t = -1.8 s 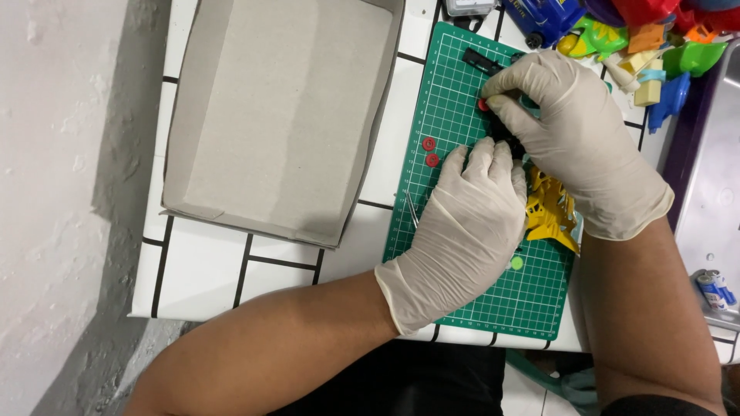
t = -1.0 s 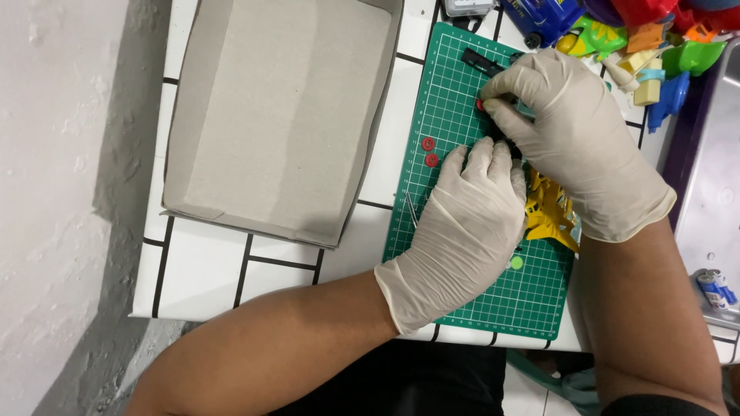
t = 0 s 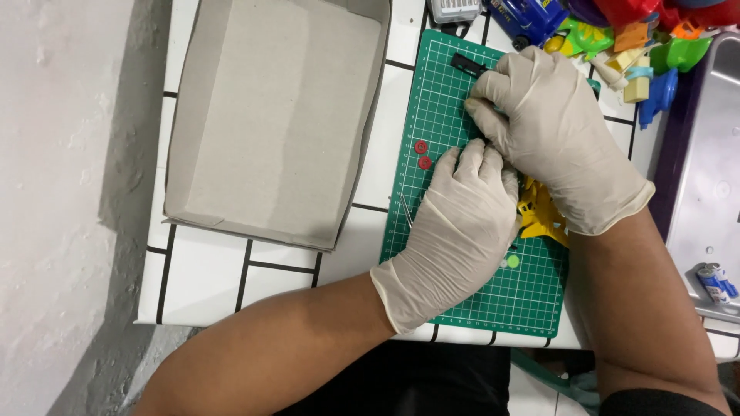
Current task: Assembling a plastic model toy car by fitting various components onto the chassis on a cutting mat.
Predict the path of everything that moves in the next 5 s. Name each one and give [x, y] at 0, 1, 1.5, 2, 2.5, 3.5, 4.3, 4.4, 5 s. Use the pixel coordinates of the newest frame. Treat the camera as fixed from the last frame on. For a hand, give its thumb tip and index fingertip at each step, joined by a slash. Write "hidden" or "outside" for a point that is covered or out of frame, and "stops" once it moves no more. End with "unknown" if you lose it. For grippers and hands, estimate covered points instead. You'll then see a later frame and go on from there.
red plastic roller: [424, 163] [424, 163] [470, 178] [519, 194] [572, 212] [512, 246] stops
left hand: [503, 177]/[501, 159] [514, 217]/[503, 157] [529, 170]/[548, 91] [519, 175]/[514, 102] [530, 192]/[559, 136] [501, 231]/[507, 173] [501, 231]/[511, 173] [503, 232]/[512, 174] [529, 179]/[537, 76]
right hand: [470, 103]/[480, 100] [481, 107]/[476, 94] [453, 158]/[474, 172] [440, 160]/[459, 175] [580, 222]/[580, 203] [519, 250]/[526, 241] [520, 261]/[555, 261] [523, 259]/[551, 257] [495, 245]/[497, 234]

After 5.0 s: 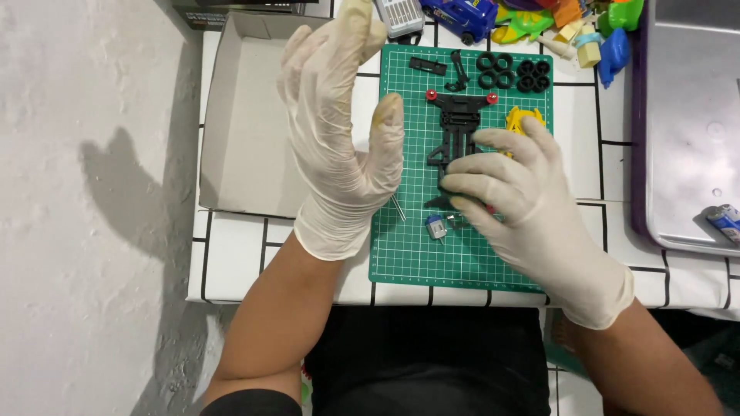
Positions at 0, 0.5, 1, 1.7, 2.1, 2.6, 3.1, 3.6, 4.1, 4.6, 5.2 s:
small silver screw: hidden hidden [452, 156] [497, 202] [490, 201] [487, 201] [487, 202] [487, 203] hidden hidden [489, 204]
left hand: [388, 98]/[354, 25] [385, 103]/[382, 47] [442, 113]/[447, 62] [477, 206]/[492, 143] [476, 209]/[483, 149] stops
right hand: [449, 193]/[445, 182] [397, 171]/[396, 166] [450, 161]/[453, 155] [501, 202]/[505, 194] [492, 199]/[494, 190] [490, 200]/[492, 192] [491, 204]/[490, 194] [490, 204]/[491, 193] [489, 202]/[494, 195] [488, 204]/[494, 200] [491, 206]/[494, 194]

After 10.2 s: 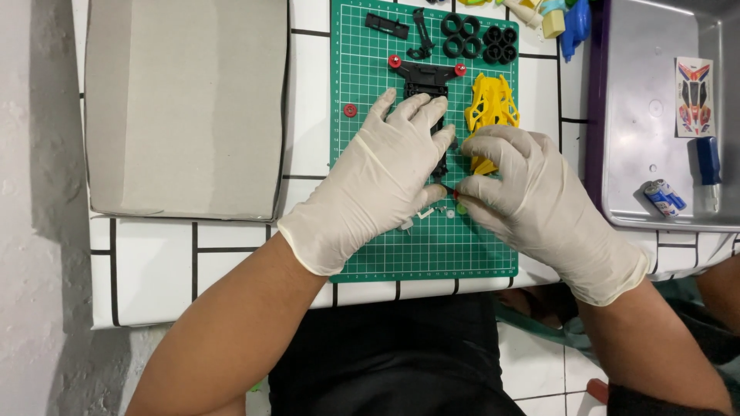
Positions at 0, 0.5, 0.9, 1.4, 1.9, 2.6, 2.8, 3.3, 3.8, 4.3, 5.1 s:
red plastic roller: [349, 110] [349, 110] [349, 110] [349, 110] [371, 131] [408, 166] [407, 187] [403, 193] [396, 192] stops
left hand: [443, 195]/[449, 127] [445, 196]/[449, 128] [442, 196]/[449, 127] [444, 196]/[450, 126] [334, 33]/outside [390, 50]/[399, 9] [410, 66]/[413, 30] [405, 106]/[411, 93] [408, 131]/[408, 127] [417, 121]/[401, 101] [401, 131]/[412, 124]
right hand: [457, 194]/[468, 185] [468, 195]/[473, 180] [459, 191]/[468, 186] [465, 199]/[470, 181] [353, 111]/[368, 104] [409, 172]/[408, 164] [413, 187]/[405, 182] [405, 199]/[396, 184] [400, 193]/[389, 183] [394, 192]/[389, 181] [413, 199]/[420, 185]

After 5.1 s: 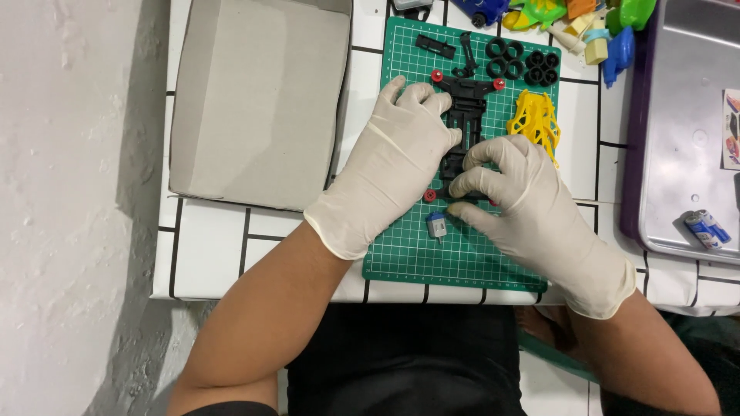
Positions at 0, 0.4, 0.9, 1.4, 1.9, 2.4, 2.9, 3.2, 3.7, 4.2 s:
small silver screw: hidden hidden hidden hidden [509, 147] [516, 145] [515, 151] [514, 151] [494, 169] [438, 194]
left hand: [440, 142]/[451, 137] [425, 50]/[456, 1] [423, 48]/[444, 1] [421, 49]/outside [499, 126]/[487, 126] [513, 131]/[523, 130] [515, 133]/[521, 137] [509, 132]/[518, 137] [447, 124]/[465, 120] [436, 140]/[442, 142]
right hand: [448, 205]/[457, 192] [427, 180]/[416, 164] [392, 174]/[387, 159] [396, 173]/[395, 161] [517, 147]/[518, 139] [520, 148]/[515, 135] [514, 155]/[513, 141] [514, 154]/[513, 140] [497, 170]/[501, 166] [437, 193]/[438, 186]

